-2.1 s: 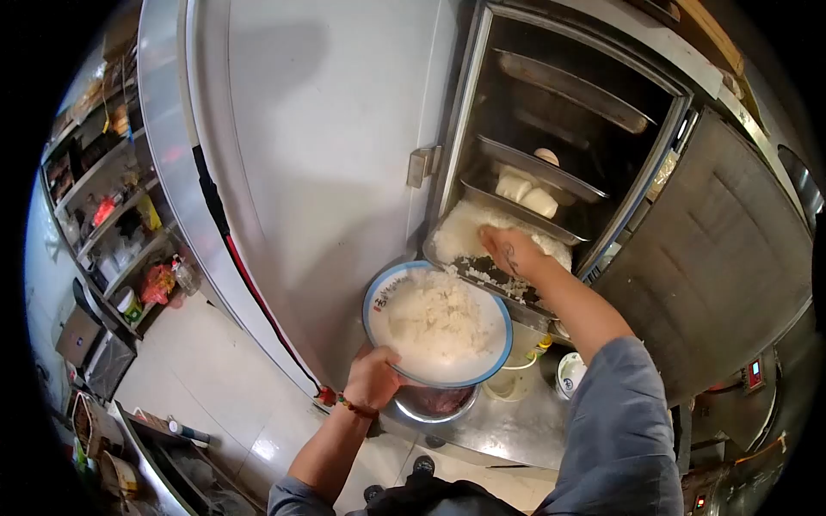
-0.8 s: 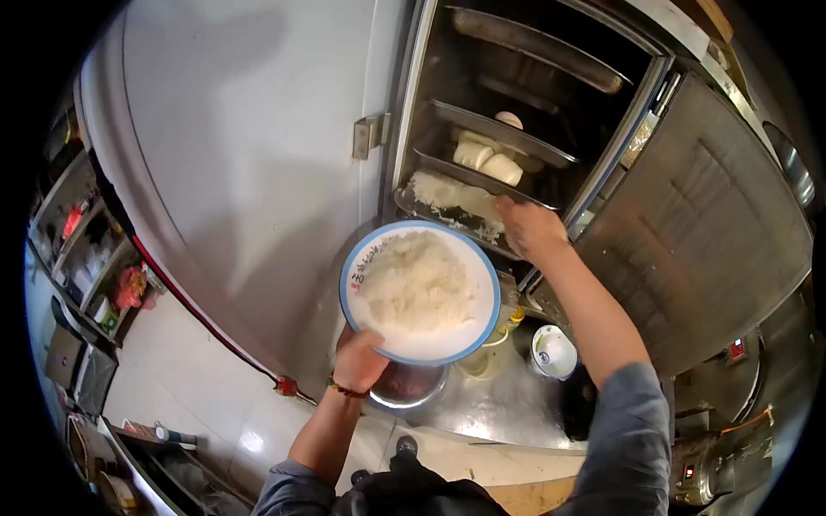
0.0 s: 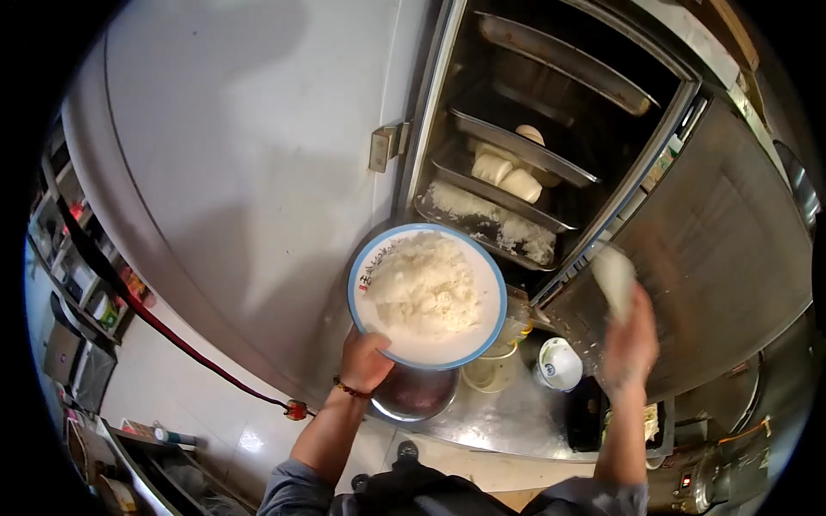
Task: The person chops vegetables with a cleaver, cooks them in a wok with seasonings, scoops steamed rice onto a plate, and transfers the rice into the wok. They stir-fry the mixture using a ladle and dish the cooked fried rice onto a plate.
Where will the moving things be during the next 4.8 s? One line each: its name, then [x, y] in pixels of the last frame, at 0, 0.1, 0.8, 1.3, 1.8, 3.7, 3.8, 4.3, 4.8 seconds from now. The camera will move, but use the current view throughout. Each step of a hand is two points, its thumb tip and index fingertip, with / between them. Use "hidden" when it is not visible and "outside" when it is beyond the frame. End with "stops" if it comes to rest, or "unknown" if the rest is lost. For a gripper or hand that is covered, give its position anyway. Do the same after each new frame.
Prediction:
blue-rimmed white plate: [427, 297] [423, 297] [348, 490] [342, 486] [391, 491] outside hidden hidden hidden
white rice paddle: [614, 280] [723, 371] hidden [521, 83] hidden hidden hidden hidden hidden
steel steamer cabinet door: [690, 258] [690, 258] [654, 333] [546, 172] [472, 167] hidden hidden hidden hidden
portion of rice: [425, 286] [424, 287] [381, 455] [369, 458] [344, 457] [698, 500] [698, 503] [706, 508] outside
left hand: [385, 342]/[388, 299] [386, 346]/[391, 303] [319, 513]/[325, 483] outside/[319, 493] [306, 505]/[311, 491] outside/[708, 512] outside/[710, 513] outside/[722, 512] unknown
right hand: [637, 318]/[637, 296] [718, 361]/[724, 346] [730, 441]/[770, 363] [465, 103]/[487, 94] [493, 388]/[502, 385] unknown

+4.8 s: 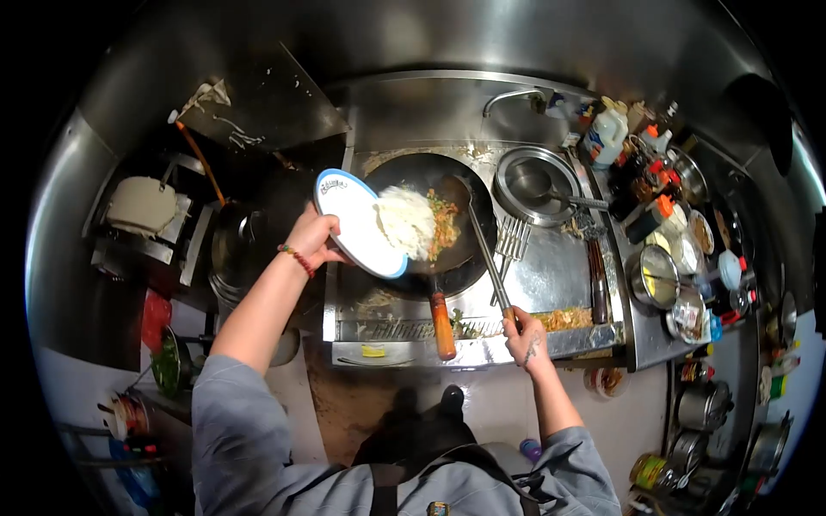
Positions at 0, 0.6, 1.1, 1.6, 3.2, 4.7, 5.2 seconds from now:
blue-rimmed white plate: [360, 224] [187, 386] [190, 462] [191, 474] stops
long steel ladle with wooden grip: [480, 245] [471, 257] [424, 264] [458, 264] [461, 263] [453, 249] [438, 272]
left hand: [338, 231]/[337, 199] [221, 414]/[220, 397] [202, 471]/[207, 467] [325, 403]/[336, 398] [429, 322]/[426, 323] stops
right hand: [505, 321]/[509, 309] [523, 316]/[522, 303] [471, 350]/[476, 320] [524, 354]/[523, 323] [543, 335]/[536, 316] [513, 297]/[508, 290] [491, 319]/[484, 325]

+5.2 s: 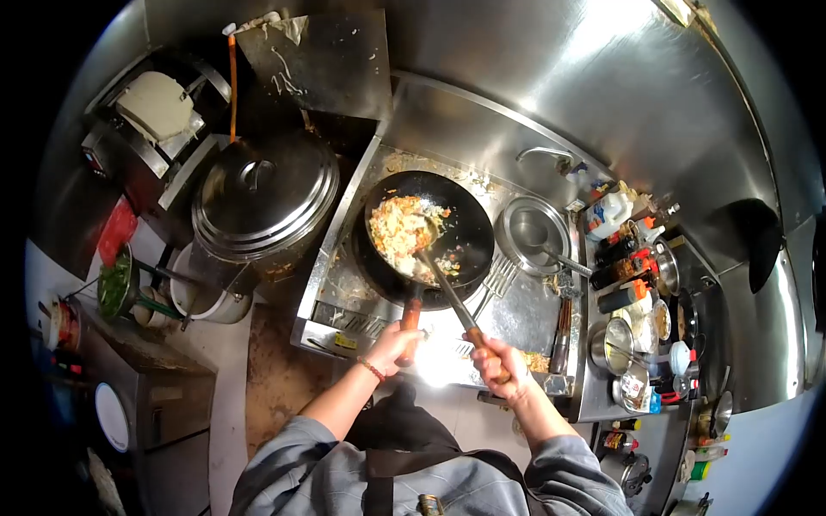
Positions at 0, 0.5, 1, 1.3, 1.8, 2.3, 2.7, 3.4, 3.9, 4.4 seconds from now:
black wok with wooden handle: [429, 230] [431, 230] [425, 246] [428, 240] [425, 248] [426, 237] [429, 233] [420, 246] [421, 238] [444, 235]
long steel ladle with wooden grip: [447, 286] [438, 266] [479, 278] [506, 264] [481, 316] [478, 260] [457, 270] [481, 307] [485, 259] [497, 272]
portion of rice: [403, 233] [412, 236] [422, 242] [424, 242] [411, 262] [422, 243] [425, 239] [418, 261] [418, 242] [447, 235]
left hand: [420, 332]/[415, 332] [415, 333]/[411, 333] [394, 355]/[393, 355] [413, 331]/[408, 334] [400, 347]/[397, 347] [414, 331]/[409, 333] [419, 333]/[414, 333] [401, 351]/[398, 347] [415, 332]/[411, 334] [416, 333]/[413, 331]
right hand: [484, 343]/[476, 346] [464, 348]/[467, 332] [543, 344]/[543, 324] [553, 358]/[553, 338] [543, 373]/[541, 358] [519, 340]/[509, 339] [505, 327]/[496, 330] [552, 363]/[549, 348] [540, 339]/[530, 337] [536, 316]/[534, 333]

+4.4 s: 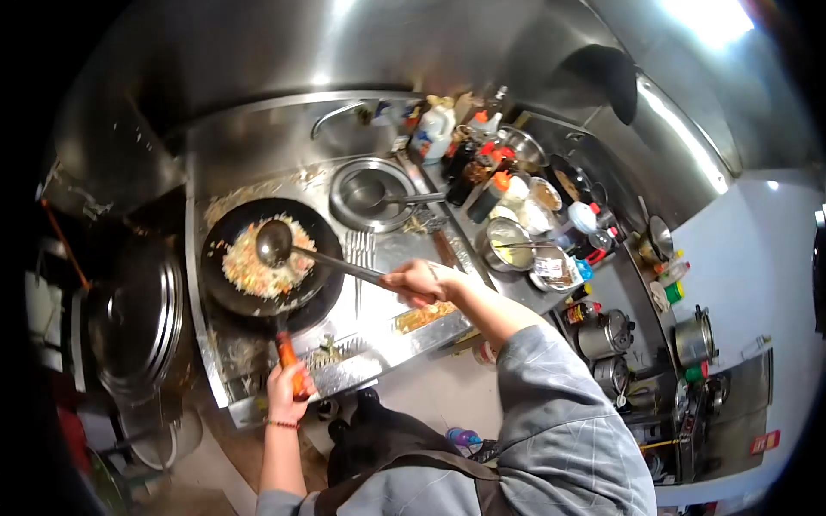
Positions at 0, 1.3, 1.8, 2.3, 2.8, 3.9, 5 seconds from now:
black wok with wooden handle: [271, 257] [269, 258] [269, 256] [265, 274] [268, 261] stops
long steel ladle with wooden grip: [329, 262] [318, 263] [324, 238] [360, 300] [344, 258] [315, 292] [303, 257]
portion of rice: [265, 261] [248, 275] [257, 265] [255, 304] [247, 276] [241, 278] [258, 261]
left hand: [300, 363]/[298, 363] [293, 365]/[293, 367] [297, 366]/[293, 367] [298, 393]/[296, 391] [293, 370]/[293, 372] [296, 370]/[298, 375] [324, 405]/[321, 400]
right hand: [391, 279]/[402, 294] [396, 290]/[401, 299] [395, 277]/[397, 273] [454, 316]/[443, 306] [410, 322]/[408, 315] [385, 313]/[378, 322] [375, 301]/[370, 283]

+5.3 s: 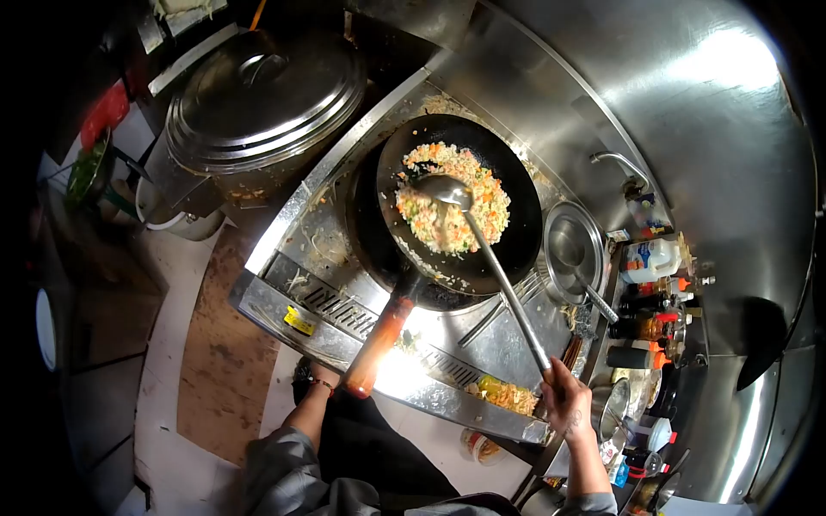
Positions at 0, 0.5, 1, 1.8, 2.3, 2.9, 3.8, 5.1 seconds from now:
black wok with wooden handle: [460, 204] [460, 204] [462, 206] [461, 209] [398, 251] [129, 399] [71, 409] [118, 437]
long steel ladle with wooden grip: [494, 268] [505, 335] [474, 306] [520, 256] [461, 311] [187, 437] hidden hidden
portion of rice: [453, 199] [460, 205] [448, 214] [451, 208] [402, 254] [159, 386] [75, 374] [123, 422]
left hand: [329, 352]/[337, 346] [331, 375]/[354, 398] [413, 365]/[410, 365] [432, 367]/[425, 370] [336, 508]/[330, 496] [190, 510]/[185, 508] unknown
right hand: [544, 386]/[552, 358] [564, 427]/[571, 401] [503, 436]/[516, 410] [531, 377]/[541, 351] [549, 437]/[553, 409] [279, 485]/[245, 460] unknown

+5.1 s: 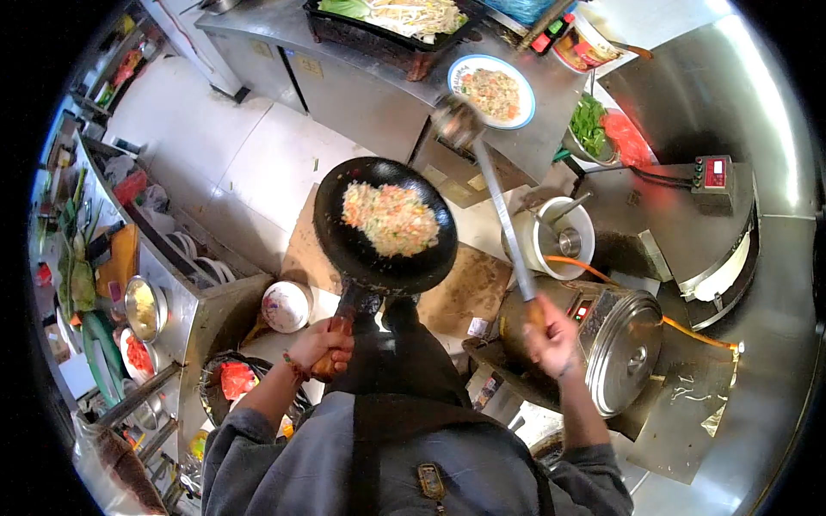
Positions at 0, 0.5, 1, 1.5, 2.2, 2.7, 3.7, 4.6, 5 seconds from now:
black wok with wooden handle: [385, 224] [383, 218] [388, 227] [430, 205] [372, 242] [370, 216] outside outside outside
long steel ladle with wooden grip: [499, 209] [468, 252] [411, 311] [499, 239] [536, 133] [546, 172] [512, 87] [515, 120] [506, 115]
portion of rice: [390, 218] [409, 224] [389, 228] [437, 190] [493, 94] stops
left hand: [350, 341]/[346, 332] [331, 333]/[328, 323] [382, 284]/[376, 287] [348, 336]/[346, 321] [334, 354]/[331, 342] [311, 365]/[310, 347] [458, 98]/[456, 75] [424, 72]/[435, 57] [428, 71]/[437, 55]
right hand: [525, 320]/[534, 284] [541, 346]/[528, 311] [443, 388]/[443, 358] [554, 352]/[542, 328] [541, 214]/[548, 192] [547, 309]/[563, 274] [528, 196]/[542, 166] [520, 219]/[536, 185] [482, 213]/[505, 179]

